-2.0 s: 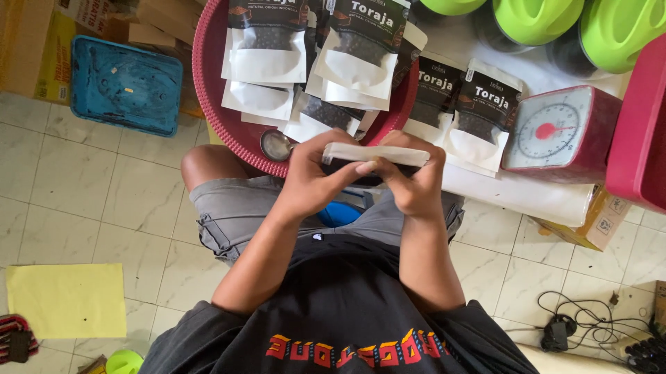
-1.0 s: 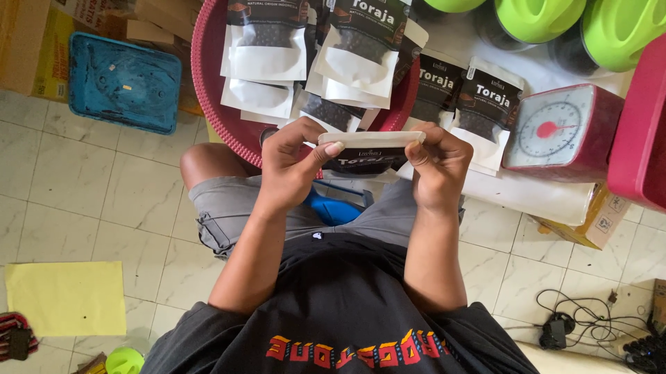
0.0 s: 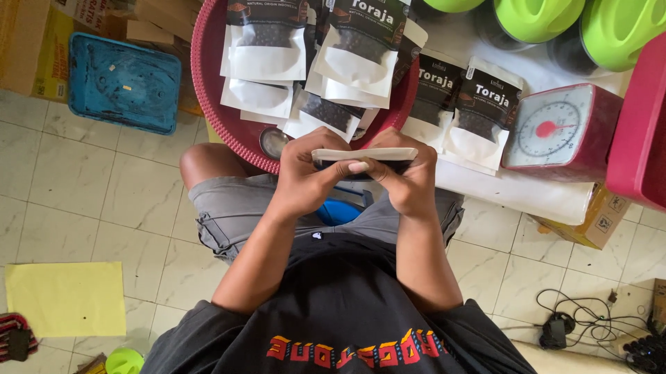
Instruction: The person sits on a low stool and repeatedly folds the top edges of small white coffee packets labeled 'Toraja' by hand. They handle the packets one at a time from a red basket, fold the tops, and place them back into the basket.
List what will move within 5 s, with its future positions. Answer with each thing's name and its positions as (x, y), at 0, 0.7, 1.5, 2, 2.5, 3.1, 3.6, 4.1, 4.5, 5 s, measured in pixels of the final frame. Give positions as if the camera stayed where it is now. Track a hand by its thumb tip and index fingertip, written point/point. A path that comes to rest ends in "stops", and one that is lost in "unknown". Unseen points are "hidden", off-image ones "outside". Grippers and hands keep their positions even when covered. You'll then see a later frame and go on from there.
left hand: (362, 160)/(353, 161) (355, 148)/(345, 151) (339, 145)/(330, 148) (356, 168)/(349, 157) (355, 158)/(354, 158) (354, 152)/(350, 155) (340, 147)/(334, 145) (333, 146)/(327, 146) (335, 141)/(332, 141) (359, 156)/(354, 155)
right hand: (357, 159)/(366, 161) (389, 143)/(397, 146) (404, 142)/(406, 147) (357, 163)/(369, 164) (356, 159)/(363, 160) (372, 154)/(381, 154) (398, 145)/(402, 150) (397, 146)/(402, 152) (396, 153)/(395, 155) (355, 155)/(361, 156)

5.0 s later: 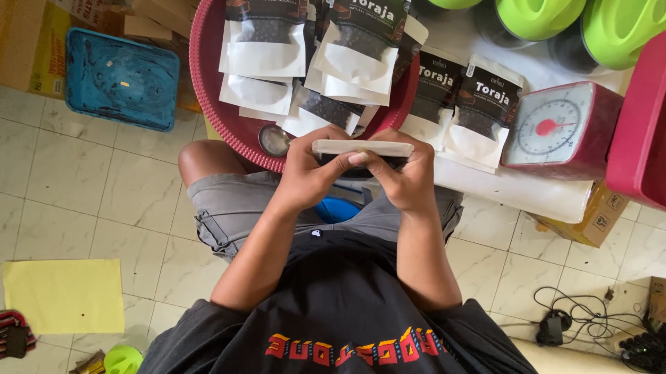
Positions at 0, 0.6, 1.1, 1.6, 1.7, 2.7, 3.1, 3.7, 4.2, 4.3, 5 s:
black and white Toraja coffee packet: (362, 159) (364, 157) (366, 153) (364, 151) (362, 150) (257, 96) (287, 21) stops
left hand: (359, 153)/(355, 153) (360, 150)/(355, 152) (345, 140)/(334, 145) (333, 134)/(326, 143) (330, 132)/(323, 141) (161, 97)/(157, 78) (202, 97)/(183, 80) (296, 101)/(302, 96) (327, 113)/(334, 111) (330, 116)/(337, 115) (373, 142)/(388, 130)
right hand: (355, 153)/(361, 154) (362, 152)/(376, 152) (397, 133)/(401, 141) (407, 131)/(404, 143) (406, 131)/(402, 142) (312, 139)/(308, 139) (333, 103)/(344, 75) (439, 128)/(438, 118) (432, 147)/(467, 121) (435, 150)/(468, 120) (469, 158)/(465, 159)

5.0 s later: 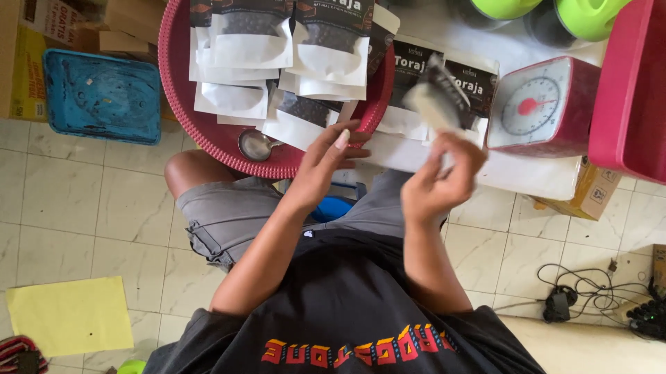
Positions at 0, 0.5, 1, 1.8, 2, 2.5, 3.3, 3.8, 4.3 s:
black and white Toraja coffee packet: (441, 99) (425, 122) (422, 119) (454, 113) (362, 111) (278, 140) (289, 188) (355, 174) (351, 198)
left hand: (342, 138)/(360, 124) (380, 154)/(370, 131) (392, 166)/(383, 145) (375, 159)/(373, 119) (357, 131)/(343, 94) (276, 132)/(270, 131) (283, 197)/(271, 187) (339, 180)/(331, 156) (344, 184)/(337, 178)
right hand: (442, 145)/(438, 146) (404, 143)/(437, 128) (395, 148)/(445, 120) (481, 136)/(481, 136) (401, 122)/(403, 122) (272, 146)/(288, 137) (295, 172)/(302, 161) (357, 159)/(372, 169) (364, 166)/(370, 160)

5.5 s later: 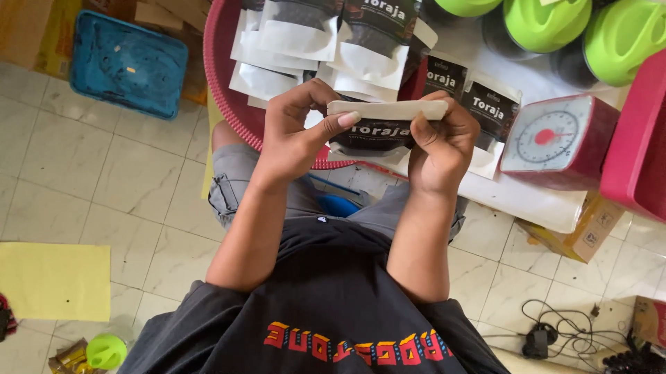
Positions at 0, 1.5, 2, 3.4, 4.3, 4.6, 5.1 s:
black and white Toraja coffee packet: (379, 131) (325, 128) (308, 107) (330, 126) (322, 117) (321, 122) (304, 103)
left hand: (351, 117)/(341, 115) (308, 106)/(308, 107) (280, 95)/(269, 96) (321, 117)/(316, 110) (286, 85)/(283, 98) (292, 95)/(285, 95) (274, 73)/(286, 65)
right hand: (417, 116)/(417, 120) (344, 97)/(343, 107) (347, 72)/(357, 79) (336, 104)/(344, 115) (327, 96)/(340, 110) (313, 101)/(321, 114) (317, 85)/(318, 72)

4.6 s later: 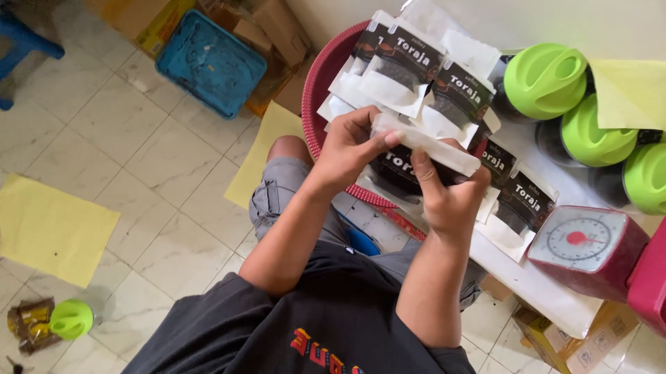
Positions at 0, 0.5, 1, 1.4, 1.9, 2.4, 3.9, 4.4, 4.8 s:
black and white Toraja coffee packet: (416, 163) (410, 144) (412, 147) (416, 163) (403, 160) (395, 159) (373, 135) (411, 121) (394, 113)
left hand: (400, 135)/(390, 133) (399, 114)/(405, 111) (386, 109)/(393, 128) (418, 153)/(412, 147) (412, 158)/(404, 153) (399, 147)/(392, 144) (347, 84)/(355, 94) (402, 164)/(397, 140) (387, 160)/(382, 139)
right hand: (419, 145)/(420, 157) (430, 134)/(430, 124) (465, 141)/(461, 171) (427, 146)/(425, 153) (412, 142)/(411, 156) (425, 155)/(428, 161) (379, 191)/(378, 190) (400, 179)/(394, 182) (392, 178)/(386, 181)

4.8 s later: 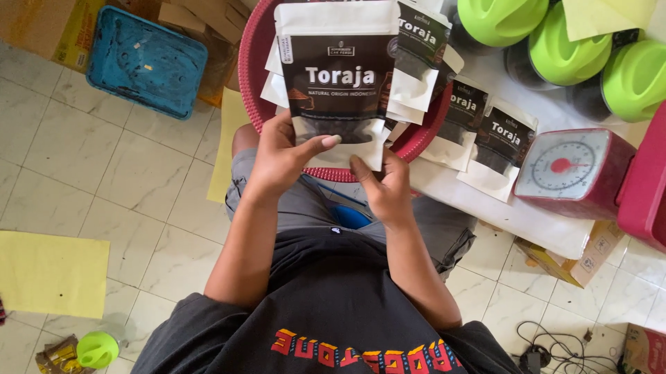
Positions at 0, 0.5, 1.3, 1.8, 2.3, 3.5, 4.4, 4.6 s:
black and white Toraja coffee packet: (337, 85) (380, 41) (362, 59) stops
black and white Toraja coffee packet: (458, 123) (458, 123) (458, 123) (479, 123) (567, 126) (435, 157) (421, 170) (419, 169)
left hand: (341, 141)/(330, 119) (291, 100)/(292, 80) (339, 109)/(344, 101) (353, 113)/(357, 106) (368, 120)/(373, 113) (400, 154)/(398, 147) (401, 158)/(399, 157) (400, 155)/(393, 160)
right hand: (352, 158)/(348, 161) (372, 112)/(375, 115) (445, 155)/(491, 138) (434, 158)/(481, 143) (523, 169)/(538, 164) (417, 160)/(416, 160) (408, 152)/(411, 156) (406, 153)/(406, 158)

